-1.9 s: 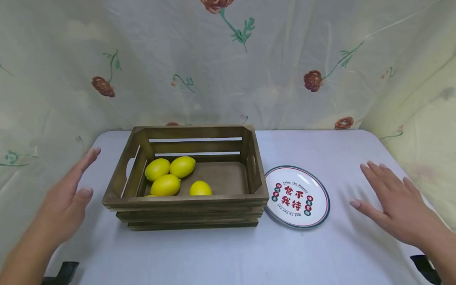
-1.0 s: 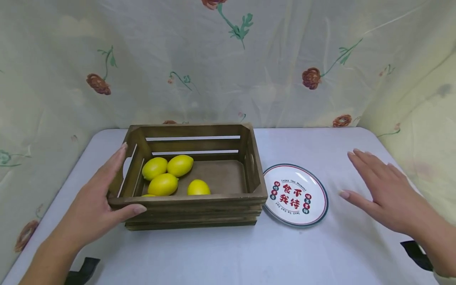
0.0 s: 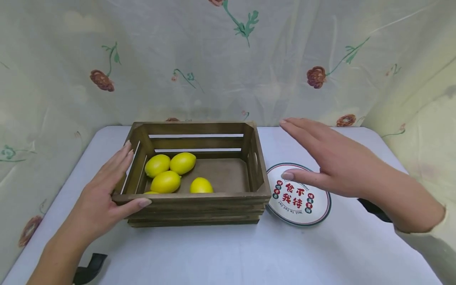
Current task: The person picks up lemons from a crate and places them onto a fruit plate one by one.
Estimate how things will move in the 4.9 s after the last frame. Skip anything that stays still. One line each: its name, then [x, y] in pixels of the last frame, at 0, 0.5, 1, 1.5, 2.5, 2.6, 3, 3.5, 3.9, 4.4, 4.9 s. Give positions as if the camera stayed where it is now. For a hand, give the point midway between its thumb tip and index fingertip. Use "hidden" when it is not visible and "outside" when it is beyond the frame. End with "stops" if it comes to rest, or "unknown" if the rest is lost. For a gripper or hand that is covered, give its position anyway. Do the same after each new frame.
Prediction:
right hand: [284, 150] [238, 151] [215, 161] [202, 167] [204, 180] [203, 180] [201, 181] [210, 182] [210, 182] [206, 185] [205, 185]

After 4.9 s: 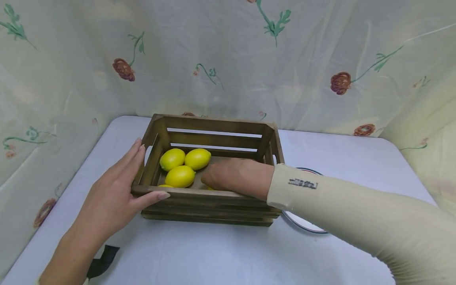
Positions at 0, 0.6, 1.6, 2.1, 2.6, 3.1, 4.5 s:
yellow lemon: [210, 188] [213, 189] [216, 177] [224, 167] [257, 166] [311, 167] [308, 179]
right hand: [220, 184] [225, 184] [226, 177] [226, 166] [256, 166] [307, 172] [305, 178]

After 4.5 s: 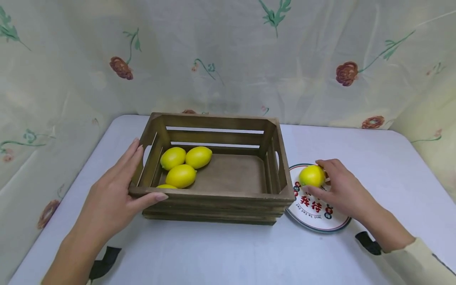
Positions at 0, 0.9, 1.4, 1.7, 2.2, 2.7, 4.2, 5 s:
yellow lemon: [312, 177] [303, 172] stops
yellow lemon: [199, 157] [199, 157] [199, 157] [199, 157] [199, 157] [199, 157] [199, 168] [202, 172]
right hand: [310, 175] [315, 161] [292, 146] [257, 136] [214, 131] [207, 150] [210, 167] [214, 171]

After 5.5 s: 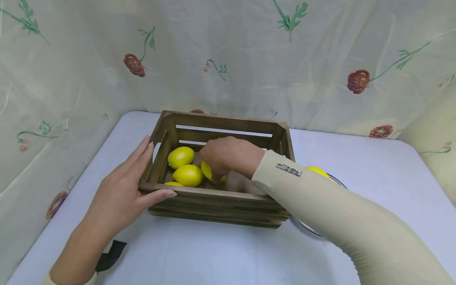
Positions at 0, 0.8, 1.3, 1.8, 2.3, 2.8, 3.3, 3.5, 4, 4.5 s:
yellow lemon: [210, 170] [211, 152] [244, 153] [294, 165] [336, 185] [344, 193] [341, 191] [340, 190] [337, 188] [336, 183]
right hand: [222, 172] [218, 153] [245, 155] [292, 168] [330, 183] [336, 191] [334, 189] [333, 187] [333, 185] [334, 169]

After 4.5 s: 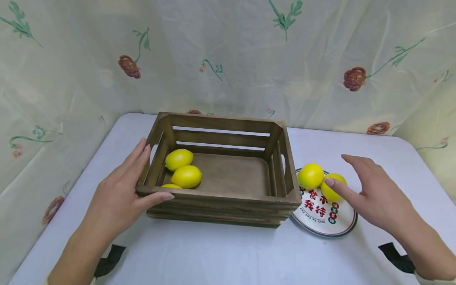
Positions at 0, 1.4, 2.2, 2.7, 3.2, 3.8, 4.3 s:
yellow lemon: [187, 177] [187, 177] [185, 175] [187, 177] [189, 179] [201, 185] [203, 186]
right hand: [332, 168] [223, 154] [200, 171] [206, 177] [196, 175] [217, 181] [215, 182]

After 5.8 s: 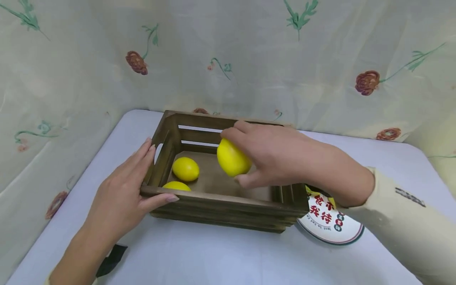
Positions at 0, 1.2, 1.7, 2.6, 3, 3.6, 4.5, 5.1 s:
yellow lemon: [234, 157] [339, 189] [367, 205] [358, 212] stops
right hand: [238, 160] [331, 185] [360, 199] [353, 205] [350, 205] [349, 206] [349, 198] [336, 195]

